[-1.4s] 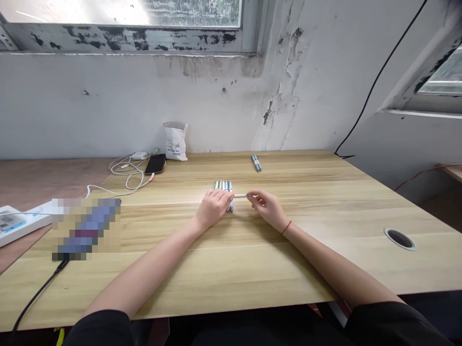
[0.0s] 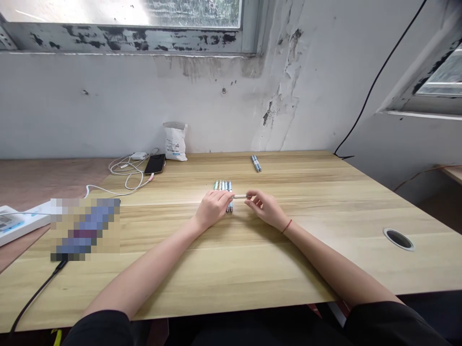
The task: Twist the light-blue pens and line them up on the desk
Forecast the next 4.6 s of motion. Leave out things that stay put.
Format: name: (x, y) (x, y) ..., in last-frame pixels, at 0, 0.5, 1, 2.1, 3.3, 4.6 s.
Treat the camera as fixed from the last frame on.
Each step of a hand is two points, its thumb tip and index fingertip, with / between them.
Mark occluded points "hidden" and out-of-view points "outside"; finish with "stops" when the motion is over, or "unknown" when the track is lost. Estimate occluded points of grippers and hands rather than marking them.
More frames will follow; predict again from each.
white and pale-blue pen: (235, 196) (235, 198) (236, 199) (278, 167) (259, 163) (261, 162)
left hand: (231, 200)/(235, 196) (232, 202)/(236, 196) (232, 202)/(237, 197) (225, 196)/(226, 188) (232, 208)/(232, 194) (227, 198)/(233, 185)
right hand: (248, 201)/(245, 198) (249, 200)/(246, 197) (251, 199)/(248, 203) (279, 179)/(279, 182) (257, 180)/(258, 175) (252, 196)/(248, 197)

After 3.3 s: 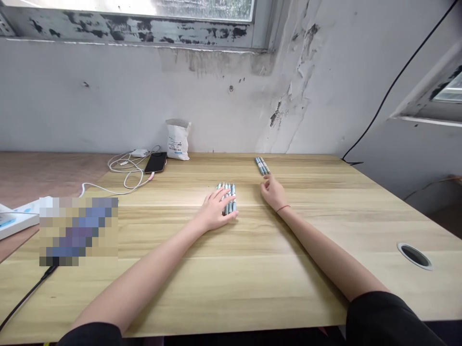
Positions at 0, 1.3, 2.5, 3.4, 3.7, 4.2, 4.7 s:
light-blue pen: (234, 198) (244, 196) (242, 199) (235, 204) (234, 205) stops
left hand: (236, 213)/(236, 198) (231, 203)/(237, 189) (227, 201)/(237, 194) (232, 209)/(246, 202) (240, 212)/(240, 205) (238, 210)/(239, 206) (236, 210)/(243, 203)
right hand: (262, 184)/(263, 178) (258, 202)/(253, 202) (260, 198)/(256, 203) (252, 204)/(249, 202) (252, 204)/(250, 213) (249, 208)/(246, 211) (250, 205)/(247, 204)

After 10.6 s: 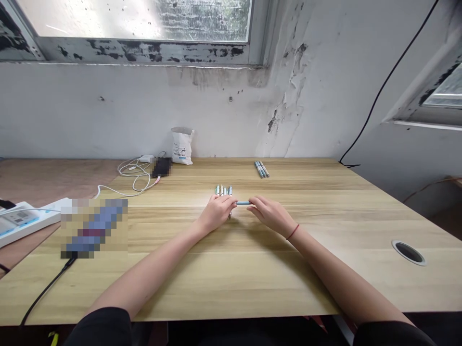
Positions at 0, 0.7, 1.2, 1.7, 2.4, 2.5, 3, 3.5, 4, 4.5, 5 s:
light-blue pen: (238, 203) (241, 197) (273, 173) (283, 177) (266, 169) stops
light-blue pen: (230, 192) (230, 192) (230, 192) (230, 192) (230, 192) (230, 192) (229, 197) (242, 197) (237, 189) (239, 192) (242, 191)
left hand: (236, 205)/(240, 202) (229, 199)/(230, 194) (228, 197)/(229, 186) (231, 201)/(233, 196) (231, 201)/(233, 198) (229, 201)/(232, 196) (227, 202)/(230, 193) (225, 198)/(229, 192) (227, 195)/(226, 181) (222, 190)/(222, 185) (222, 190)/(223, 188)
right hand: (250, 206)/(251, 207) (260, 197)/(257, 204) (284, 182)/(281, 182) (285, 182)/(285, 182) (272, 172)/(271, 173) (273, 173)/(271, 172) (228, 217)/(227, 206) (242, 208)/(240, 206) (252, 198)/(250, 196) (251, 199)/(251, 196) (257, 192)/(255, 204)

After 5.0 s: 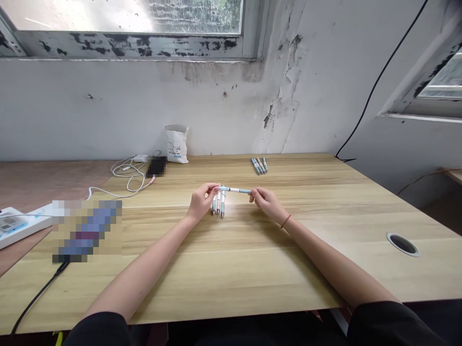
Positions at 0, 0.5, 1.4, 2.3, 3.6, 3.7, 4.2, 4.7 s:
light-blue pen: (235, 190) (235, 190) (226, 201) (223, 204) stops
left hand: (218, 188)/(219, 187) (218, 189)/(219, 188) (236, 203)/(238, 198) (233, 205)/(235, 202) (232, 206)/(235, 204) (235, 208)/(235, 203) (231, 206)/(239, 200) (230, 207)/(238, 202)
right hand: (254, 190)/(252, 202) (253, 191)/(252, 200) (244, 200)/(241, 200) (242, 202)/(241, 209) (241, 203)/(239, 208) (241, 204)/(238, 203) stops

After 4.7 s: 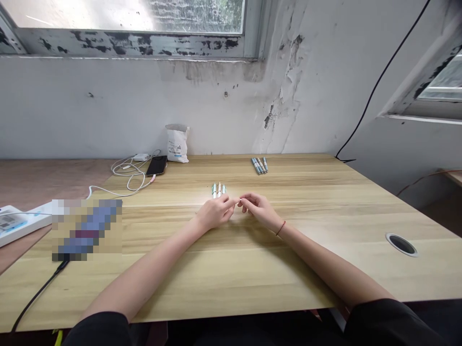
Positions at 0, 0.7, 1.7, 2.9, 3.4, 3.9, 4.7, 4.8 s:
light-blue pen: (223, 205) (225, 204) (229, 197) (230, 200) stops
left hand: (231, 207)/(239, 202) (232, 206)/(235, 200) (230, 200)/(231, 195) (230, 203)/(233, 198) stops
right hand: (243, 200)/(240, 200) (242, 202)/(240, 203) (248, 195)/(247, 193) (245, 201)/(244, 197) (245, 202)/(243, 202) (246, 202)/(245, 210) (246, 202)/(246, 210) (245, 203)/(243, 205)

